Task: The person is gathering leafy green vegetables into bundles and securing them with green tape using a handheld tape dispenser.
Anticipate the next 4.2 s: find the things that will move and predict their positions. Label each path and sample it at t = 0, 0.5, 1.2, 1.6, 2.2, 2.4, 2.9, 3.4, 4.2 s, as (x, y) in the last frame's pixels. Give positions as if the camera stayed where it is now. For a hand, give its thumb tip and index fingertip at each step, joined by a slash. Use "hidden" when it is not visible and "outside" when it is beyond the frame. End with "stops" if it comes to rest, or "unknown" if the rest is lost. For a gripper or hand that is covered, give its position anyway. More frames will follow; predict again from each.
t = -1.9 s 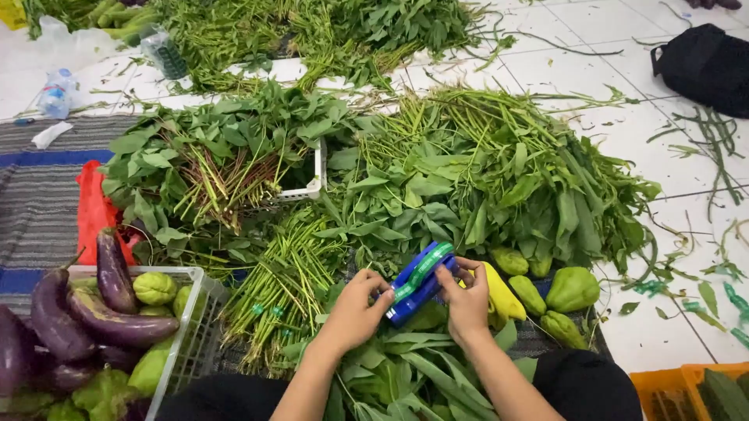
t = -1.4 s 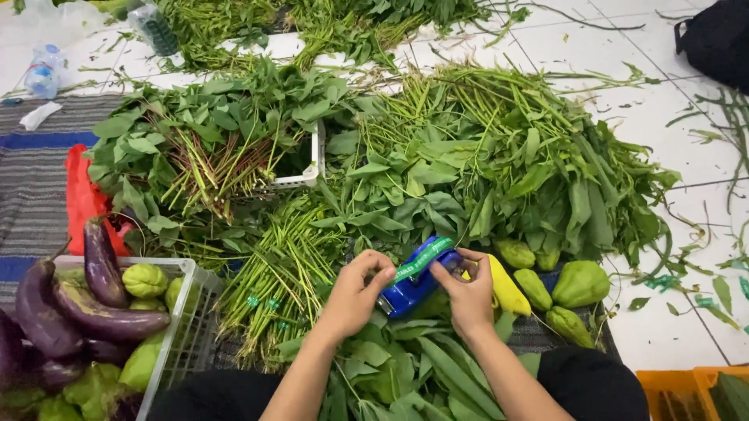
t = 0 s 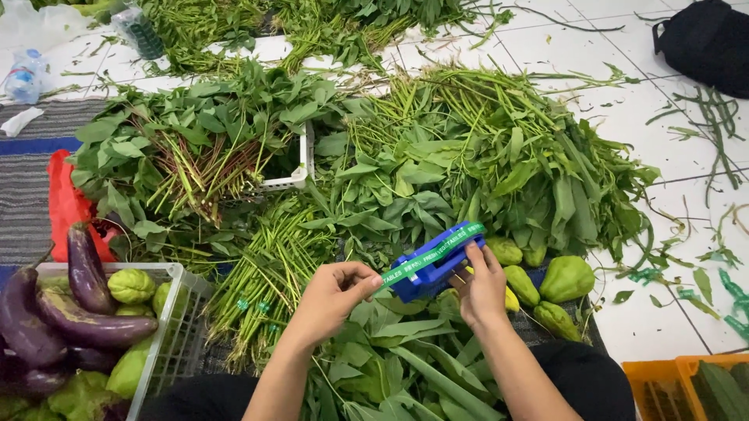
blue tape dispenser: (438, 262) (449, 257) (458, 254) (460, 254) (459, 256) (526, 235) (515, 237) (433, 255) (418, 268)
strip of green printed tape: (406, 270) (404, 273) (396, 271) (393, 272) (377, 286) (372, 280) (357, 266) (361, 259) (365, 242)
left hand: (377, 284)/(380, 291) (375, 290)/(377, 295) (362, 286)/(366, 292) (358, 287)/(360, 295) (364, 290)/(364, 291) (355, 283)/(356, 283) (350, 268)/(354, 271) (364, 274)/(364, 262) (397, 308)/(364, 244)
right hand: (473, 246)/(464, 242) (489, 242)/(480, 239) (497, 238)/(487, 237) (501, 238)/(488, 238) (500, 237)/(482, 242) (588, 218)/(558, 216) (555, 227)/(557, 228) (472, 250)/(465, 251) (454, 262)/(446, 246)

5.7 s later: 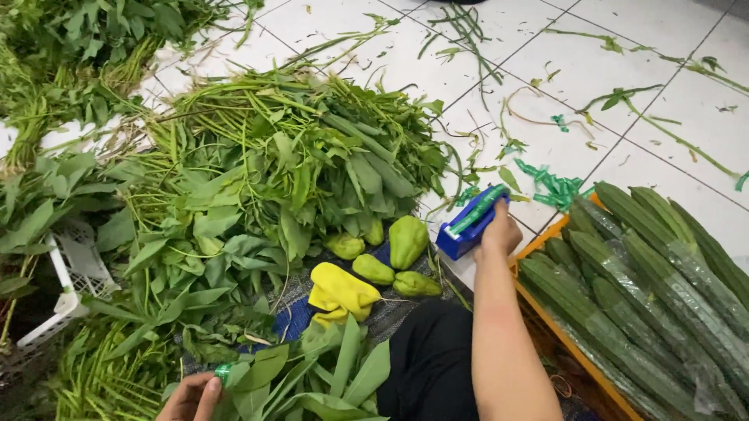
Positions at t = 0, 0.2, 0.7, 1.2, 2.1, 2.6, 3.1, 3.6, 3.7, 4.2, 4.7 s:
blue tape dispenser: (472, 222) (465, 226) (472, 250) stops
strip of green printed tape: (224, 373) (224, 371) (225, 371) (189, 413) (228, 346) (339, 261) (327, 280) (319, 290) (316, 292) (317, 309) (237, 327)
bunch of leafy greens: (298, 384) (298, 384) (298, 384) (298, 384) (298, 384) (298, 384) (302, 402) (304, 400) (306, 395) (305, 402) (312, 379)
left hand: (213, 385)/(217, 382) (215, 382)/(218, 379) (212, 391)/(216, 380) outside outside outside (111, 413)/(144, 395) (106, 405)/(147, 403) (126, 405)/(159, 393) (91, 410)/(145, 390) (159, 388)/(167, 391)
right hand: (503, 201)/(489, 210) (494, 211)/(482, 221) (442, 184)/(444, 166) (209, 385)/(204, 397) (251, 343)/(241, 341) (355, 270)/(361, 254) (346, 284)/(345, 275) (334, 294)/(335, 283) (332, 298)/(333, 285) (320, 310)/(325, 267) (262, 316)/(247, 309)

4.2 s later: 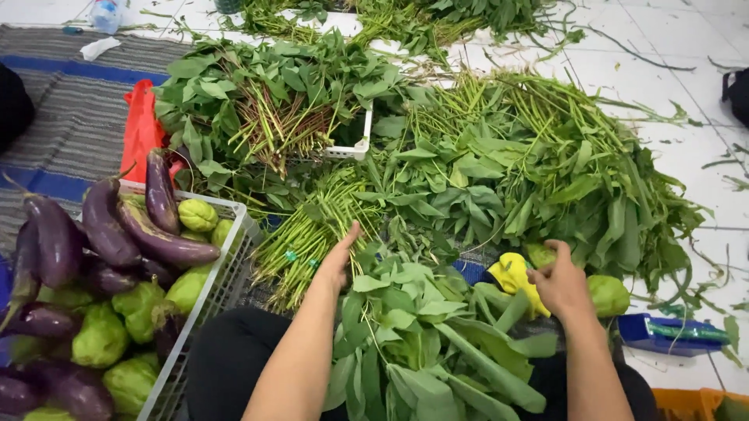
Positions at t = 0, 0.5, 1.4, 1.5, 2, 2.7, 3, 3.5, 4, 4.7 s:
strip of green printed tape: (525, 269) (507, 235) (382, 201) (383, 198) (427, 157) (392, 199) (403, 195) (538, 174) (417, 215) (433, 209)
bunch of leafy greens: (419, 327) (421, 319) (401, 299) (403, 294) (411, 263) (417, 273) (412, 263) (406, 210) (425, 243) (428, 243)
left hand: (358, 218)/(359, 232) (371, 237)/(355, 245) (363, 225)/(355, 231) (362, 208)/(354, 212) (340, 200)/(329, 199) (350, 204)/(354, 200) (336, 193)/(357, 194) (309, 194)/(323, 190) (441, 250)/(437, 233) (441, 246)/(439, 253)
right hand: (534, 271)/(553, 246) (534, 240)/(527, 229) (379, 231)/(391, 186) (380, 225)/(390, 180) (422, 169)/(444, 123) (387, 232)/(399, 177) (389, 230)/(412, 174) (518, 206)/(565, 173) (381, 342)/(405, 223) (399, 282)/(410, 207)

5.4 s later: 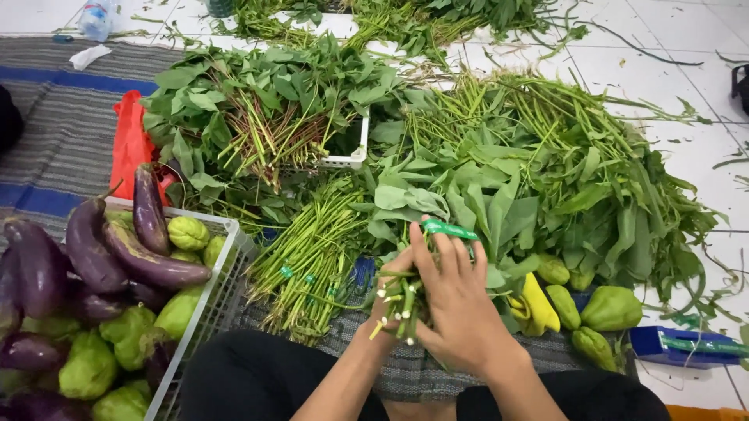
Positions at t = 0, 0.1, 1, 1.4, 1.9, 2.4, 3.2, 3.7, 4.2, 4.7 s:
strip of green printed tape: (449, 229) (452, 227) (476, 245) (445, 257) (457, 264) (449, 274) (462, 273) (475, 239) (332, 315) (388, 259)
bunch of leafy greens: (431, 257) (430, 257) (438, 327) (434, 319) (434, 318) (428, 316) (432, 316) (425, 315) (434, 328) (423, 318)
left hand: (443, 264)/(443, 262) (446, 263)/(447, 259) (420, 250)/(434, 250) (420, 247)/(437, 232) (427, 255)/(429, 246) (418, 251)/(422, 240) (429, 257)/(445, 244) (424, 248)/(420, 271) (426, 266)/(433, 262) (388, 240)/(417, 269)
right hand: (386, 311)/(414, 227) (389, 316)/(407, 231) (537, 257)/(500, 212) (505, 275)/(475, 252) (499, 267)/(478, 247) (486, 287)/(477, 278) (509, 281)/(507, 280) (492, 263)/(493, 261) (375, 302)/(371, 297) (430, 258)/(424, 267)

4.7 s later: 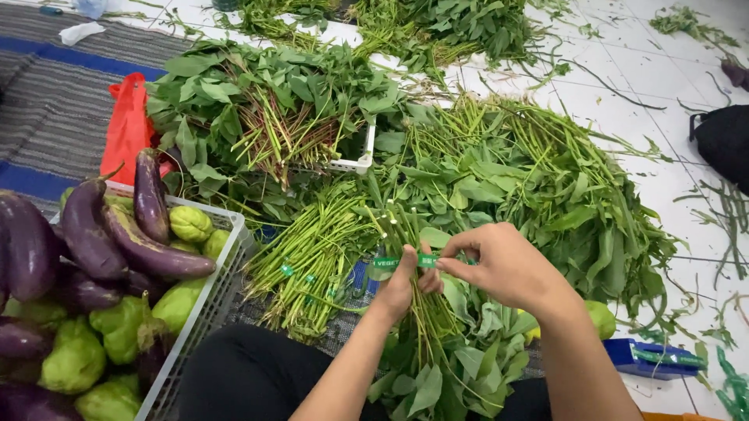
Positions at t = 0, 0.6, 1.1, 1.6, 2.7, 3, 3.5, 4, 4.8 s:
strip of green printed tape: (405, 262) (434, 262) (432, 321) (401, 299) (456, 195) (453, 199) (462, 201) (463, 191) (399, 252)
left hand: (405, 245)/(427, 275) (453, 293)/(428, 282) (392, 237)/(416, 269) (404, 238)/(422, 261) (449, 303)/(450, 265) (440, 328)/(456, 264) (462, 290)/(459, 270) (471, 289)/(449, 278) (445, 261)/(446, 264)
right hand: (451, 263)/(444, 272) (470, 259)/(457, 263) (459, 334)/(455, 330) (431, 290)/(428, 299) (425, 276)/(458, 188) (423, 276)/(459, 194) (422, 268)/(470, 196) (446, 215)/(465, 183) (429, 258)/(422, 256)

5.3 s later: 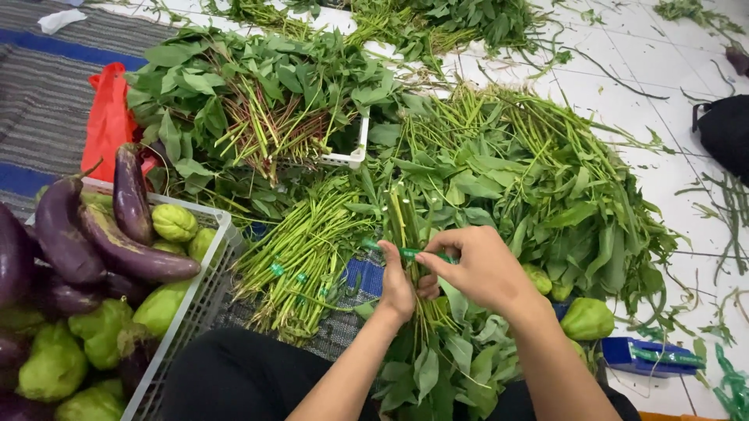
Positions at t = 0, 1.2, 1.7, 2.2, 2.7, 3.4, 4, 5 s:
strip of green printed tape: (405, 253) (416, 266) (415, 268) (412, 279) (404, 278) (406, 287) (404, 272) (407, 278)
left hand: (376, 243)/(440, 250) (412, 247)/(421, 284) (407, 242)/(416, 297) (410, 248)/(407, 304) (407, 251)/(407, 307) (403, 251)/(406, 307) (404, 248)/(410, 305) (398, 251)/(431, 297)
right hand: (428, 259)/(428, 265) (455, 261)/(449, 268) (451, 268)/(445, 268) (438, 260)/(431, 260) (421, 261)/(420, 254) (409, 271)/(418, 260) (431, 243)/(421, 242) (425, 259)/(417, 257)

